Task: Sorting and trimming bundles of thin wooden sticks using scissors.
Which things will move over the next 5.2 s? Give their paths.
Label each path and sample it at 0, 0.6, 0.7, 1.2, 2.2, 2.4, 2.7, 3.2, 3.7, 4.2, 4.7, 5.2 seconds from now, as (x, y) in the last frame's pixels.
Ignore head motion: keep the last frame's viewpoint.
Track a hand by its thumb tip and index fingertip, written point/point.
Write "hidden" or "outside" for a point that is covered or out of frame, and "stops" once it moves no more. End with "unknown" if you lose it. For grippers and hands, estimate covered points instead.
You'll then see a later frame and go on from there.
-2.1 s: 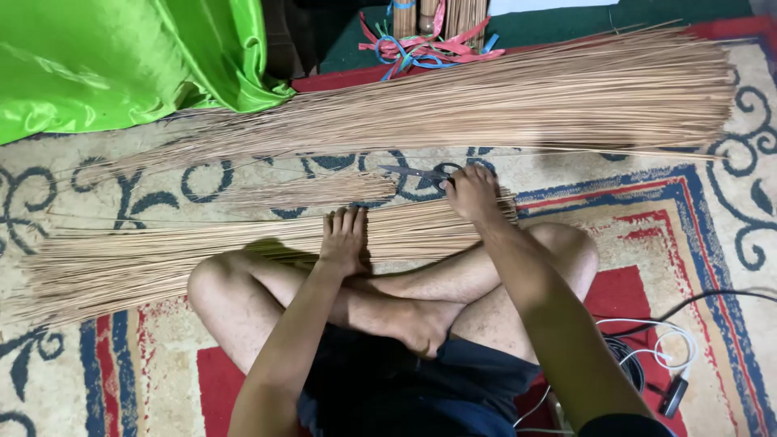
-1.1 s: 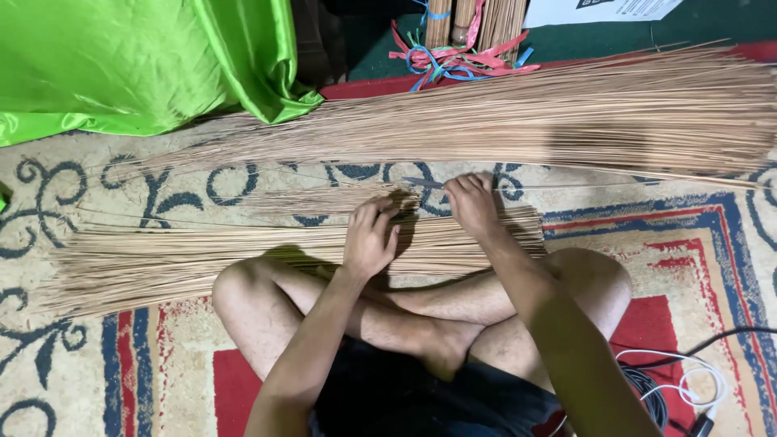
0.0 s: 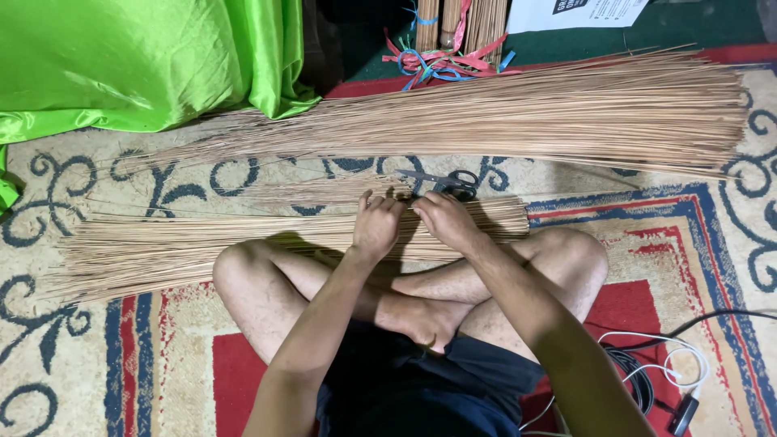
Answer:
thin wooden stick: (410, 203) (401, 204) (396, 207) (350, 209) (324, 216) (320, 214) (319, 212) (313, 214) (314, 216) (308, 215) stops
left hand: (399, 213)/(402, 213) (360, 211)/(361, 211) (384, 214)/(388, 215) (353, 213)/(352, 211) (373, 215)/(371, 213) (368, 213)/(369, 209) (366, 214)/(370, 210) (359, 219)/(368, 209) (360, 219)/(367, 213) (360, 216)/(360, 213) (362, 222)/(359, 214) (363, 224)/(358, 215)
right hand: (416, 213)/(415, 211) (446, 208)/(443, 207) (427, 215)/(424, 213) (451, 211)/(451, 209) (465, 209)/(466, 206) (465, 209)/(464, 207) (472, 208)/(469, 205) (473, 206)/(471, 203) (505, 205)/(498, 204) (525, 197)/(522, 192) (505, 201)/(501, 205) (499, 207)/(496, 207)

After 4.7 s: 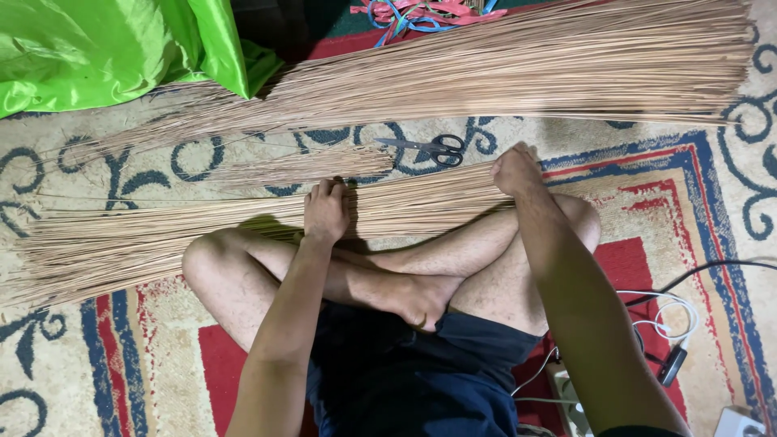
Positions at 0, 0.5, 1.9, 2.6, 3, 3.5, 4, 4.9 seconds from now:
left hand: (347, 200)/(343, 192) (347, 202)/(342, 193) (375, 246)/(360, 186) (365, 242)/(361, 187) (364, 239)/(364, 189) (365, 240)/(365, 188) (372, 246)/(366, 182) (335, 115)/(334, 114)
right hand: (496, 167)/(492, 172) (490, 174)/(486, 175) (512, 152)/(523, 154) (415, 235)/(415, 173) (430, 234)/(409, 178) (424, 235)/(409, 180) (412, 240)/(409, 173) (392, 134)/(392, 125)

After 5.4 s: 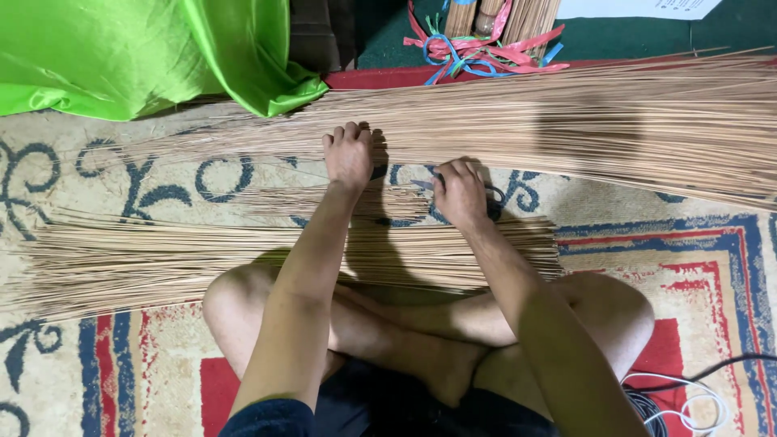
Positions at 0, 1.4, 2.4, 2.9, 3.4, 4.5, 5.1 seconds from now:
thin wooden stick: (422, 165) (427, 228) (407, 233) (388, 244) (337, 234) (310, 236) (319, 236)
left hand: (368, 142)/(364, 143) (409, 232)/(410, 231) (370, 236)/(367, 234) (422, 250)/(420, 248) (402, 241)/(398, 241) (395, 240)/(401, 231) (410, 248)/(408, 243)
right hand: (433, 182)/(435, 172) (444, 233)/(443, 229) (491, 242)/(489, 239) (449, 253)/(448, 250) (523, 239)/(515, 236) (548, 240)/(544, 238) (541, 243)/(535, 242)

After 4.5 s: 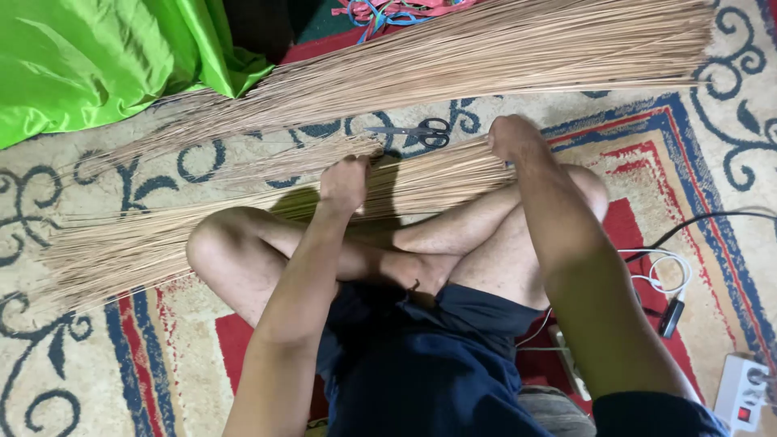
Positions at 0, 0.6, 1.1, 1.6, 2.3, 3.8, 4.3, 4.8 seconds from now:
thin wooden stick: (285, 188) (291, 182) (289, 183) (278, 190) (276, 191) (339, 171) (386, 163) (406, 163)
left hand: (361, 177)/(365, 170) (374, 178)/(371, 175) (367, 179)/(364, 176) (358, 177)/(356, 173) (353, 172)/(356, 171) (367, 179)/(370, 177) (349, 180)/(351, 178) (393, 175)/(400, 171)
right hand: (494, 147)/(492, 147) (491, 154)/(487, 156) (485, 160)/(482, 159) (492, 145)/(490, 132) (490, 127)/(503, 118) (448, 162)/(445, 161) (463, 157)/(462, 157) (414, 172)/(415, 173)

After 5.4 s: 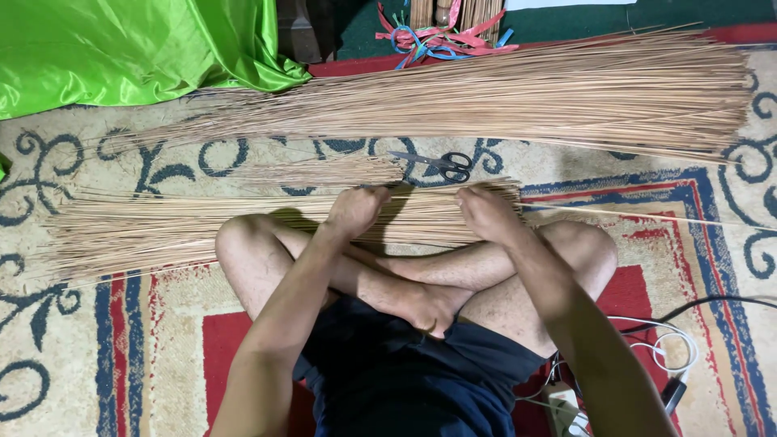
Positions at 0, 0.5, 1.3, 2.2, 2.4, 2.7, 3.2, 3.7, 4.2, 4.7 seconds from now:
black-handled scissors: (437, 163) (437, 163) (437, 163) (435, 162) (439, 163) (448, 162) (428, 155) (416, 169) (401, 167) (403, 168)
thin wooden stick: (467, 199) (498, 203) (506, 206) (480, 213) (465, 208) (449, 212) (418, 210) (413, 206) stops
left hand: (379, 205)/(383, 205) (382, 204)/(385, 206) (368, 183)/(367, 173) (381, 192)/(390, 188) (381, 192)/(386, 182) (384, 191)/(389, 182) (386, 190)/(391, 181) (391, 191)/(397, 182) stops
right hand: (461, 206)/(456, 204) (463, 206)/(461, 208) (416, 194)/(415, 199) (447, 172)/(452, 169) (452, 176)/(460, 164) (460, 178)/(469, 167) (441, 183)/(454, 163) (425, 187)/(444, 171) (417, 183)/(432, 168) (417, 179)/(426, 165)

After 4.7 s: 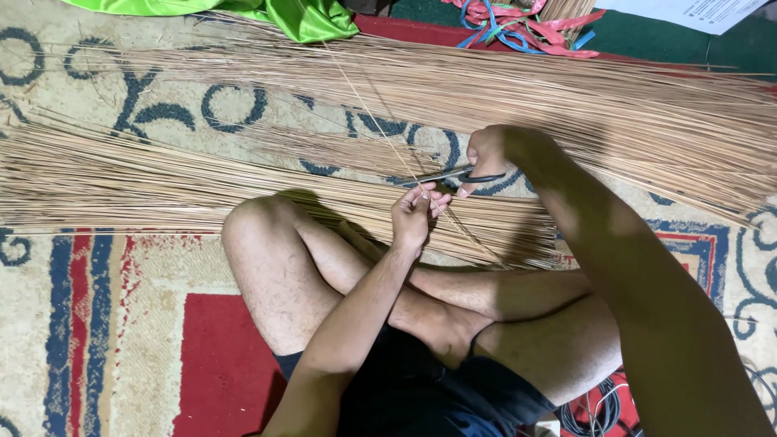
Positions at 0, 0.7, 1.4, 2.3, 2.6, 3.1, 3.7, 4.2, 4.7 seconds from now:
black-handled scissors: (452, 174) (446, 150) (473, 157) stops
thin wooden stick: (444, 212) (500, 248) (536, 255) (552, 235) (461, 200) (423, 198) (364, 191) (346, 187) (335, 188)
left hand: (426, 193)/(433, 183) (421, 196)/(428, 188) (405, 186)/(410, 179) (441, 204)/(446, 187) (388, 202)/(394, 200) (419, 214)/(419, 206) (372, 212)/(375, 200) (364, 212)/(365, 194) (354, 207)/(350, 189)
right hand: (467, 192)/(477, 175) (464, 173)/(475, 159) (465, 190)/(462, 195) (462, 212)/(460, 213) (484, 218)/(479, 216) (467, 216)/(466, 217) (487, 217)/(485, 210) (479, 213)/(479, 208) (474, 214)/(472, 209)

